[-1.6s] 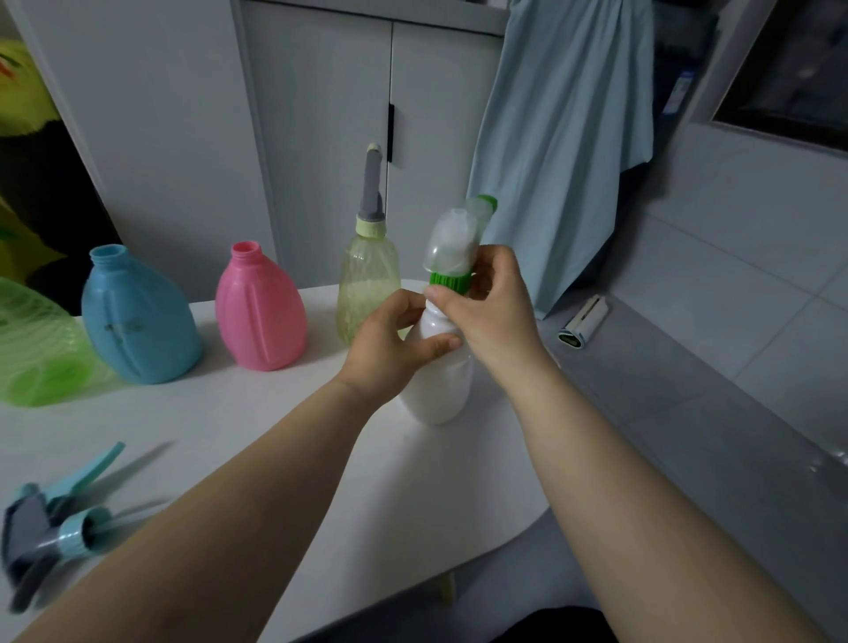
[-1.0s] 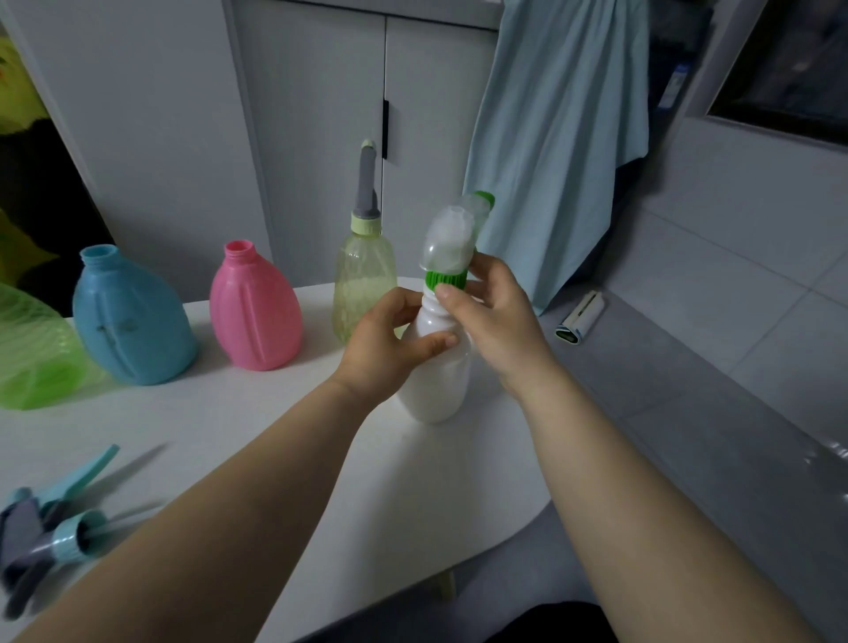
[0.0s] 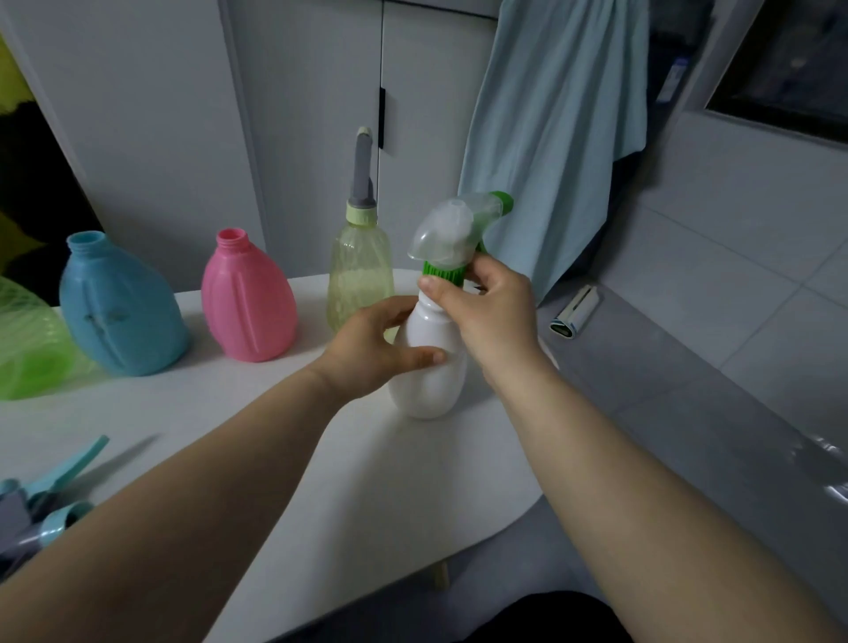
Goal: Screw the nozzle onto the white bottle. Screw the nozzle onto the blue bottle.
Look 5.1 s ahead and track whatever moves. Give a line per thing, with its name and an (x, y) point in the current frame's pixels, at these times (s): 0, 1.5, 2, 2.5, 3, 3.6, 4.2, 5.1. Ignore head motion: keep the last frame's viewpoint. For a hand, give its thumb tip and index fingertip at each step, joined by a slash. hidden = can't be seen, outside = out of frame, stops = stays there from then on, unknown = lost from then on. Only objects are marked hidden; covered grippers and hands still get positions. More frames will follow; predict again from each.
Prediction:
white bottle: (428, 369) (453, 294) (454, 293) (458, 293) (426, 290) stops
clear and green spray nozzle: (454, 232) (477, 181) (475, 180) (483, 182) (468, 179) stops
blue bottle: (122, 310) (122, 310) (122, 310) (122, 310) (122, 310) (122, 310) (122, 310) (142, 322)
gray and teal spray nozzle: (29, 514) (29, 514) (29, 514) (29, 514) (29, 514) (31, 510) (111, 276) (216, 221)
left hand: (444, 354)/(434, 307) (380, 408)/(359, 358) (382, 417)/(361, 360) (308, 372)/(314, 348) outside/(1, 515) outside outside (165, 338)/(86, 263)
right hand: (417, 271)/(428, 258) (448, 242)/(462, 219) (450, 245)/(458, 221) (453, 251)/(470, 222) (415, 288)/(421, 259) (62, 516)/(68, 480) (129, 328)/(97, 303) (225, 274)/(218, 249)

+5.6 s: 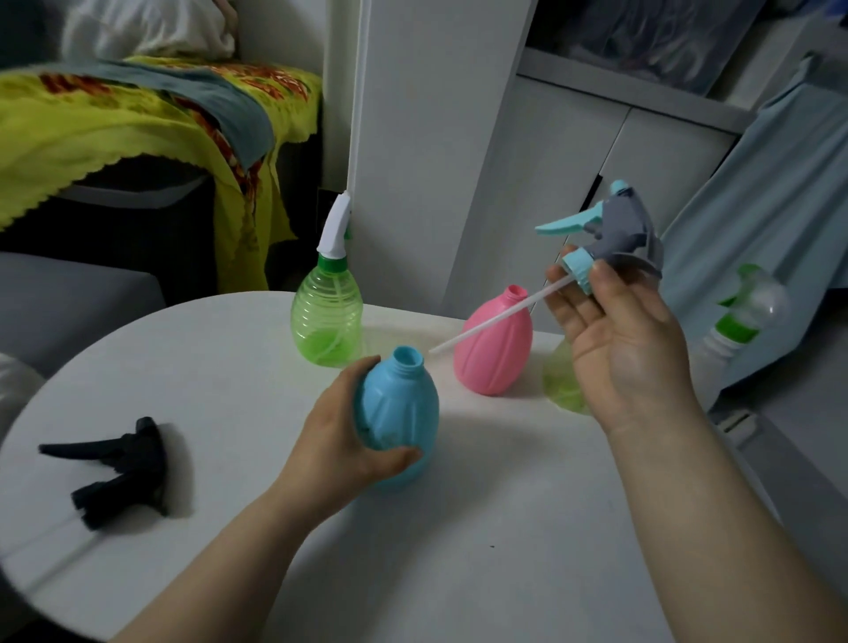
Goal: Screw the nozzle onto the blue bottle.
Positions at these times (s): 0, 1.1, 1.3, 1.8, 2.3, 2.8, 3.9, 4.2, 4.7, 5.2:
gray and teal spray nozzle: (613, 235) (420, 310) (426, 315) (427, 317) (435, 319) (435, 320) (413, 337) (407, 327) (409, 308) (420, 310)
left hand: (426, 458)/(394, 361) (415, 444)/(394, 356) (416, 444)/(395, 354) (417, 442)/(392, 355) (414, 443)/(390, 354) (415, 446)/(392, 356) (418, 448)/(393, 357) (418, 448)/(395, 355) (414, 446)/(393, 359) (414, 442)/(393, 361)
right hand: (585, 263)/(595, 250) (402, 364)/(415, 339) (394, 368)/(422, 341) (404, 366)/(410, 336) (395, 362)/(398, 341) (395, 366)/(391, 349) (407, 365)/(426, 346) (406, 363)/(405, 344) (395, 365)/(413, 344) (396, 360)/(404, 340)

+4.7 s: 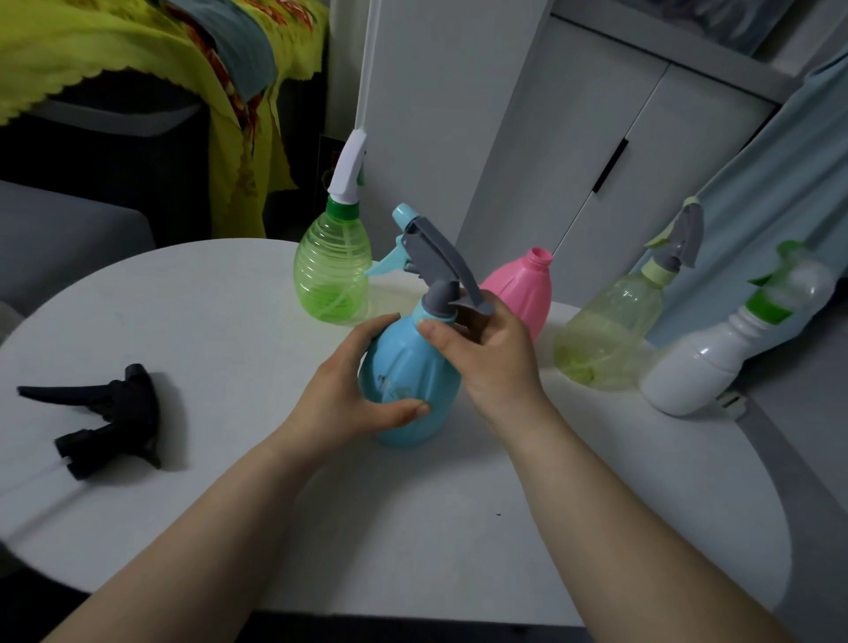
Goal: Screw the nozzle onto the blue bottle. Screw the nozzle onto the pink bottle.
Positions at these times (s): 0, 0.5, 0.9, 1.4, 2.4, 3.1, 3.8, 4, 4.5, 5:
blue bottle: (411, 378) (412, 376) (418, 377) (418, 378) (427, 287) (438, 287) stops
gray and teal spray nozzle: (433, 260) (445, 263) (436, 269) (442, 267) (456, 192) (467, 192) stops
black spray nozzle: (117, 419) (117, 419) (117, 419) (117, 419) (117, 419) (117, 419) (124, 412) (202, 385) (390, 327) (629, 314)
left hand: (426, 410)/(409, 316) (426, 406)/(408, 319) (429, 425)/(422, 329) (433, 425)/(421, 330) (362, 411)/(358, 357) (335, 399)/(334, 343) (19, 471)/(38, 471) (112, 440)/(123, 426) (248, 411)/(251, 365) (531, 304)/(521, 264)
right hand: (411, 322)/(434, 301) (412, 318)/(423, 296) (426, 339)/(411, 298) (413, 331)/(418, 303) (430, 223)/(445, 218) (473, 261)/(510, 236) (166, 445)/(156, 470) (165, 410)/(150, 432) (368, 334)/(362, 337) (616, 337)/(619, 331)

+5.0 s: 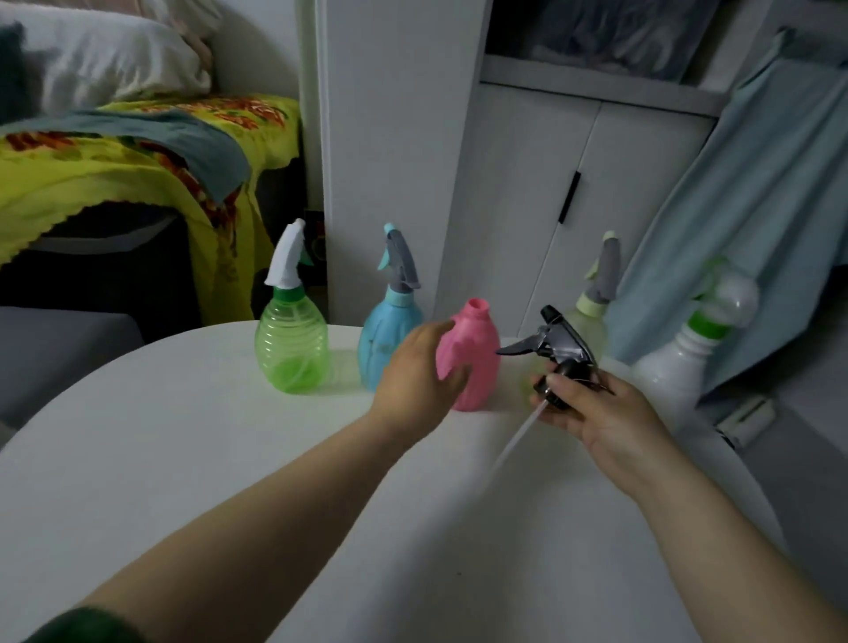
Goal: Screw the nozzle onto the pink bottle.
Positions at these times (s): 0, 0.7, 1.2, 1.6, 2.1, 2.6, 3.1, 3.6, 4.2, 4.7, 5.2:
pink bottle: (470, 355) (481, 382) (470, 451) (468, 453) (467, 456) stops
black spray nozzle: (560, 351) (695, 285) (570, 255) (486, 343) (493, 347) (496, 352) (504, 354) (502, 364) (460, 358) (470, 342) (479, 347)
left hand: (463, 355)/(452, 319) (507, 388)/(474, 330) (491, 471)/(468, 388) (486, 483)/(456, 399) (490, 483)/(456, 397) (484, 478)/(455, 394) (487, 482)/(454, 398) (475, 483)/(450, 398) stops
right hand: (543, 377)/(542, 372) (671, 317)/(670, 307) (547, 299)/(560, 289) (470, 387)/(475, 371) (450, 393)/(481, 373) (457, 397)/(474, 377) (463, 405)/(456, 382) (468, 401)/(468, 387) (454, 404)/(483, 383) (454, 403)/(473, 354) (458, 405)/(462, 382)

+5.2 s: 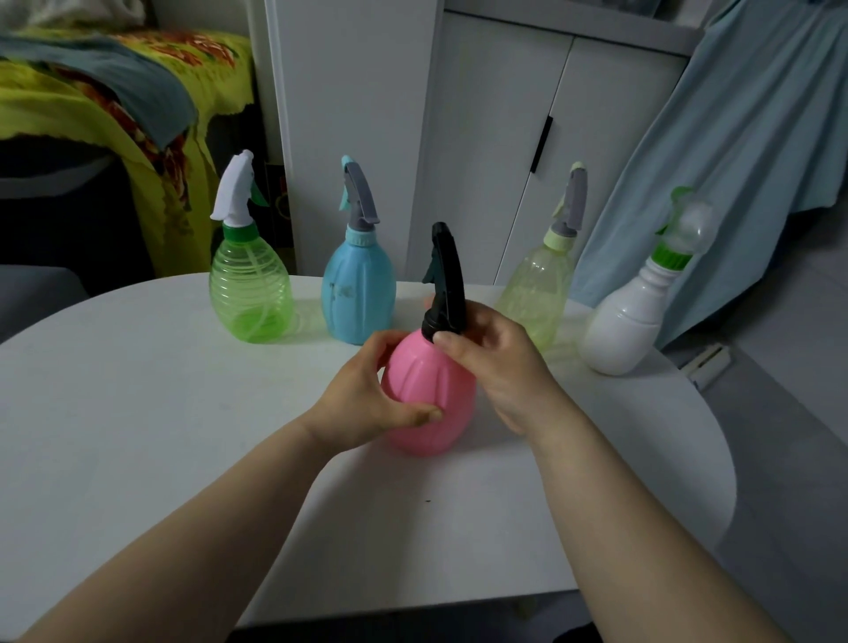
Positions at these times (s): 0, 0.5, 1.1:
black spray nozzle: (445, 281) (447, 280) (459, 268)
left hand: (436, 415)/(419, 339) (436, 409)/(413, 337) (432, 396)/(405, 332)
right hand: (424, 337)/(426, 312) (416, 330)/(421, 305) (432, 313)/(437, 292)

